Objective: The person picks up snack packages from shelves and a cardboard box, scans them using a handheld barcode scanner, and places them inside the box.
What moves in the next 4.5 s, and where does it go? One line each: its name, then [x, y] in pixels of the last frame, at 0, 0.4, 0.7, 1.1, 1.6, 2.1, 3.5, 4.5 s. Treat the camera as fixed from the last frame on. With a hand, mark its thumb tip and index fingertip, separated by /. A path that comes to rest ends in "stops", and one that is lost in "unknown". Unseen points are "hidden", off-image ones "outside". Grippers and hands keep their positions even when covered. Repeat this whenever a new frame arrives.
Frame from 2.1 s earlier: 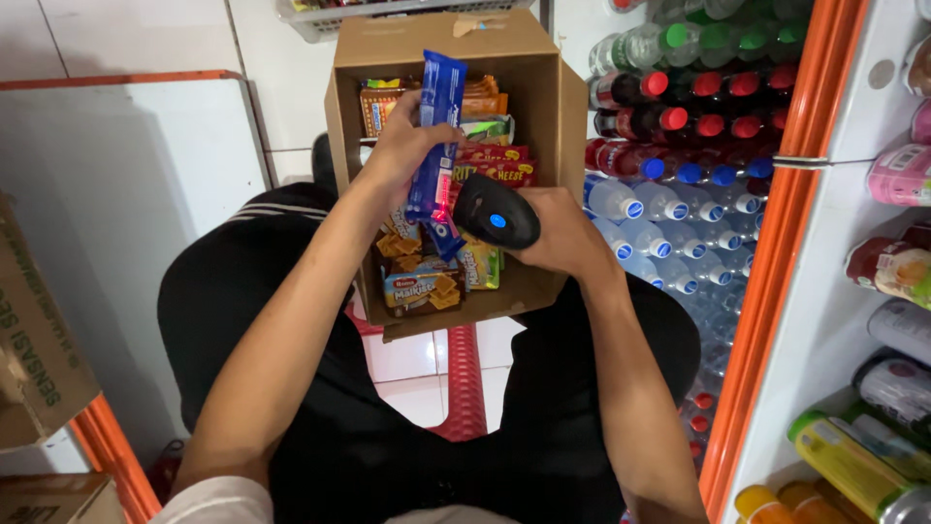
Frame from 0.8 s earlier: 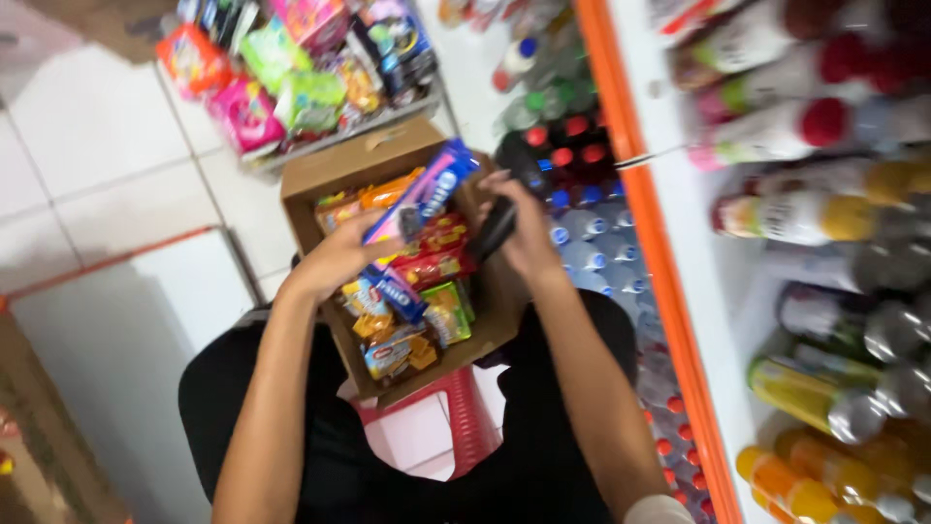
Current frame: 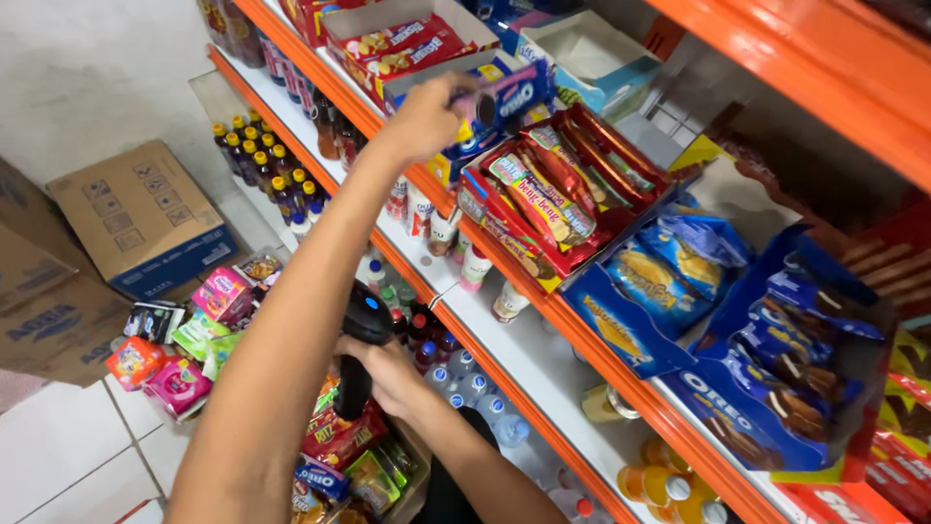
black handheld barcode scanner: [364, 320] [379, 342] [372, 373] [354, 377] [353, 377] [343, 409] [478, 424] [389, 482]
blue Oreo pack: [502, 102] [524, 145] stops
blue Oreo pack: [320, 477] [320, 477] [320, 477] [311, 459] [276, 438] [295, 431] hidden hidden
left hand: [466, 102]/[477, 75] [354, 213]/[368, 185] [294, 446]/[285, 441] [305, 460]/[273, 442] [293, 431]/[268, 406] [302, 431]/[305, 395] [473, 159]/[465, 135] outside/[349, 517]
right hand: [332, 347]/[329, 335] [359, 375]/[357, 361] [362, 404]/[363, 396] [345, 408]/[349, 395] [344, 400]/[339, 394] [337, 438]/[339, 414] [447, 454]/[453, 443] [392, 518]/[394, 487]

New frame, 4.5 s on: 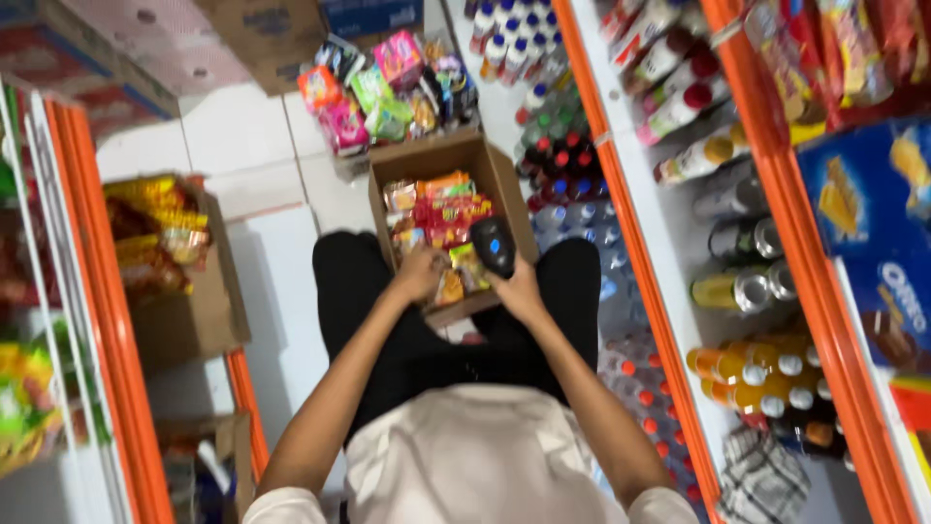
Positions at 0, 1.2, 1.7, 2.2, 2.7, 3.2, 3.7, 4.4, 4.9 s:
black handheld barcode scanner: [493, 246] [504, 240] [500, 256] [536, 225] [540, 238] [536, 210] [552, 132] [528, 142] [494, 168]
red Ritz cheese pack: [454, 215] [448, 222] [452, 242] [474, 216] [469, 198] [457, 224] [459, 176] hidden hidden
left hand: [442, 265]/[447, 262] [461, 248]/[470, 232] [468, 270]/[468, 251] [477, 250]/[469, 203] [474, 218]/[475, 189] [472, 227]/[472, 190] [464, 198]/[470, 182] outside unknown
right hand: [486, 271]/[495, 252] [487, 259]/[491, 251] [473, 276]/[488, 257] [497, 245]/[509, 224] [558, 260]/[560, 225] [532, 249]/[534, 205] [523, 174]/[526, 147] [513, 156]/[529, 142] [475, 179]/[487, 177]

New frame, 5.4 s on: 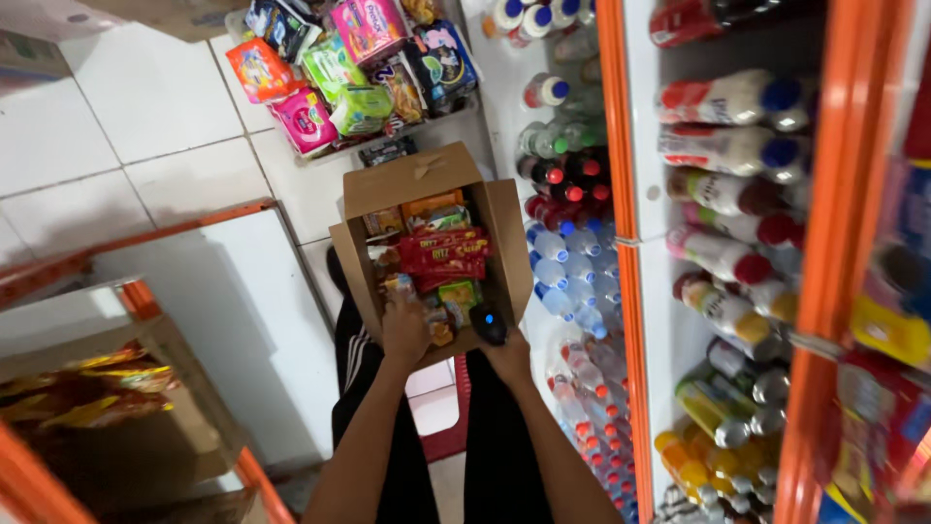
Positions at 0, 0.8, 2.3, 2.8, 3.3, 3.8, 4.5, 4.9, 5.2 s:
black handheld barcode scanner: [489, 323] [494, 282] [515, 229] [477, 240] [452, 219] [449, 223] [397, 198] [412, 191] [420, 198]
red Ritz cheese pack: [444, 262] [455, 282] [520, 192] [484, 203] [458, 181] [454, 185] [446, 193] [431, 172] [429, 174]
black sanitary pad pack: [387, 151] [387, 151] [387, 151] [387, 151] [387, 151] [370, 156] [328, 175] [293, 209] [319, 193]
left hand: [424, 325]/[421, 311] [442, 293]/[440, 282] [372, 176]/[367, 175] [375, 168]/[372, 174] [376, 174]/[366, 175] [388, 159]/[351, 157] [354, 180]/[316, 170] [309, 200]/[301, 187] [349, 201]/[314, 184]
right hand: [479, 341]/[494, 330] [482, 287]/[474, 277] [497, 237]/[513, 219] [455, 249]/[477, 228] [432, 234]/[450, 213] [431, 236]/[444, 214] [404, 218]/[413, 199] [421, 212]/[424, 192] [421, 217]/[425, 193]

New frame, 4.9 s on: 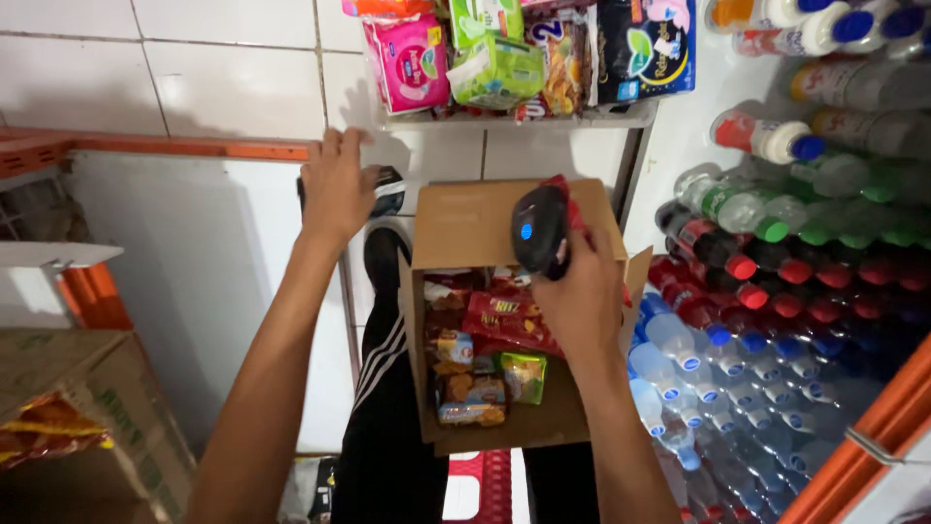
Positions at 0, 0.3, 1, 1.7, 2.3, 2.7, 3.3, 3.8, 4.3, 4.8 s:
black handheld barcode scanner: [540, 230] [551, 247] [561, 277] [645, 315] [641, 250] [647, 275] [589, 332] [600, 304] [692, 369] outside
red Ritz cheese pack: [570, 211] [569, 215] [578, 233] [675, 293] [677, 222] [690, 246] [621, 284] [556, 318] [578, 352] outside
black sanitary pad pack: [364, 192] [390, 177] [391, 141] [436, 85] stops
open cardboard box of snacks: [516, 317] [516, 317] [516, 317] [516, 317] [512, 283] [510, 308] [517, 277] [491, 297] stops
red plastic stool: [490, 485] [490, 485] [490, 485] [490, 485] [490, 485] [490, 485] [492, 459] [500, 466] outside outside
left hand: [367, 176]/[364, 155] [407, 194]/[373, 157] [405, 172]/[348, 135] [425, 329]/[384, 304] [415, 283]/[413, 275] [456, 385]/[444, 364] [489, 493]/[478, 450] [507, 482]/[498, 465] [561, 343]/[578, 294] outside
right hand: [540, 266]/[558, 239] [539, 275]/[562, 242] [541, 298]/[571, 267] [614, 325]/[668, 314] [607, 265]/[660, 251] [615, 286]/[669, 269] [563, 353]/[611, 328] [567, 334]/[575, 311] [630, 406]/[635, 370] outside

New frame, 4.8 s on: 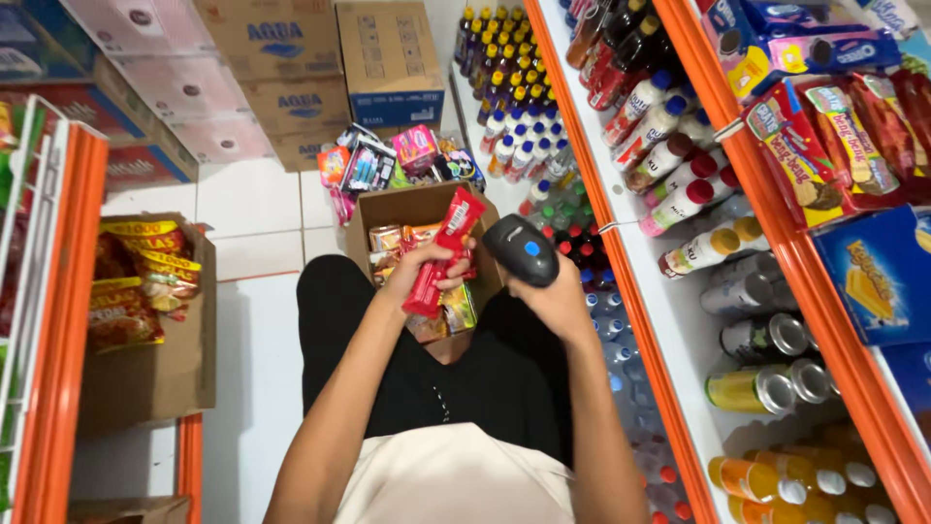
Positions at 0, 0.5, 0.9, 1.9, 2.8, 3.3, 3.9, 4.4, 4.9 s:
black handheld barcode scanner: [521, 250] [508, 268] [531, 209] [543, 188] [474, 260] [480, 244] [487, 225] [493, 216] [501, 220]
red Ritz cheese pack: [444, 250] [437, 257] [478, 231] outside hidden hidden hidden hidden hidden
red Ritz cheese pack: hidden hidden hidden hidden [450, 277] [450, 280] [446, 243] [443, 228] [455, 234]
left hand: [441, 256]/[469, 247] [430, 259]/[465, 231] [482, 257]/[493, 196] outside [433, 286]/[437, 261] [440, 286]/[441, 267] [446, 244]/[452, 231] [441, 242]/[443, 219] [452, 250]/[445, 223]
right hand: [509, 277]/[513, 256] [514, 293]/[526, 266] [492, 223]/[509, 196] [518, 188]/[522, 185] [476, 274]/[479, 261] [478, 258]/[483, 242] [482, 241]/[485, 226] [476, 229]/[482, 219] [485, 228]/[488, 227]

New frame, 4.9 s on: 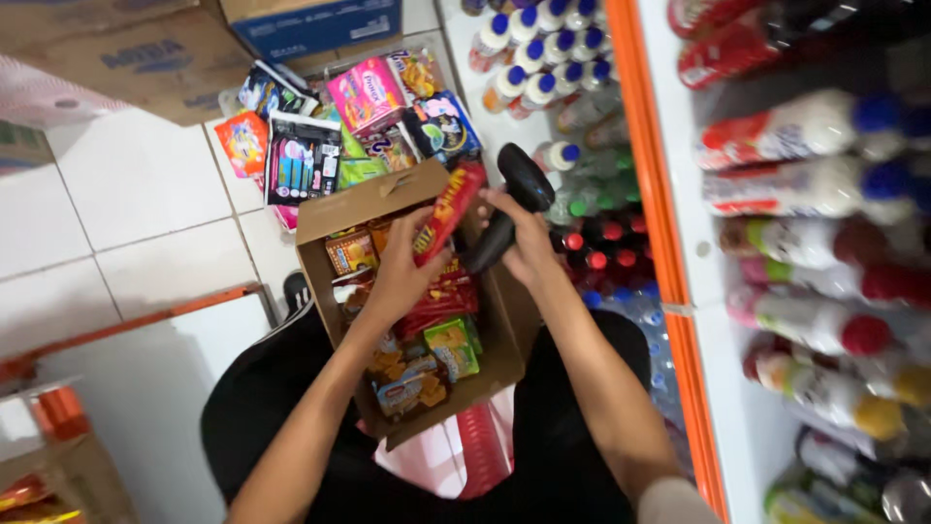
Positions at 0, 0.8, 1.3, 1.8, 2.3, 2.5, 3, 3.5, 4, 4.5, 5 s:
black handheld barcode scanner: [521, 183] [741, 158] [545, 162] [450, 216] [457, 193] [472, 186] [462, 226] [492, 174] [533, 160] [540, 173] [780, 81]
red Ritz cheese pack: [448, 213] outside hidden hidden hidden hidden hidden hidden hidden hidden hidden
red Ritz cheese pack: [441, 282] hidden hidden [435, 269] [429, 261] [397, 241] [391, 248] [391, 237] [437, 224] [437, 218] hidden
left hand: [446, 255]/[430, 209] outside [442, 129]/[456, 97] [424, 274]/[428, 248] [418, 273]/[420, 236] [421, 269]/[388, 212] [422, 254]/[417, 211] [409, 250]/[389, 195] [437, 263]/[406, 210] [406, 243]/[399, 213] outside
right hand: [495, 200]/[499, 194] [666, 178]/[694, 140] [513, 195]/[531, 167] [452, 254]/[456, 215] [458, 227]/[460, 192] [477, 223]/[475, 195] [467, 256]/[458, 211] [465, 200]/[470, 189] [498, 187]/[508, 167] [503, 192]/[503, 180] [675, 112]/[702, 80]

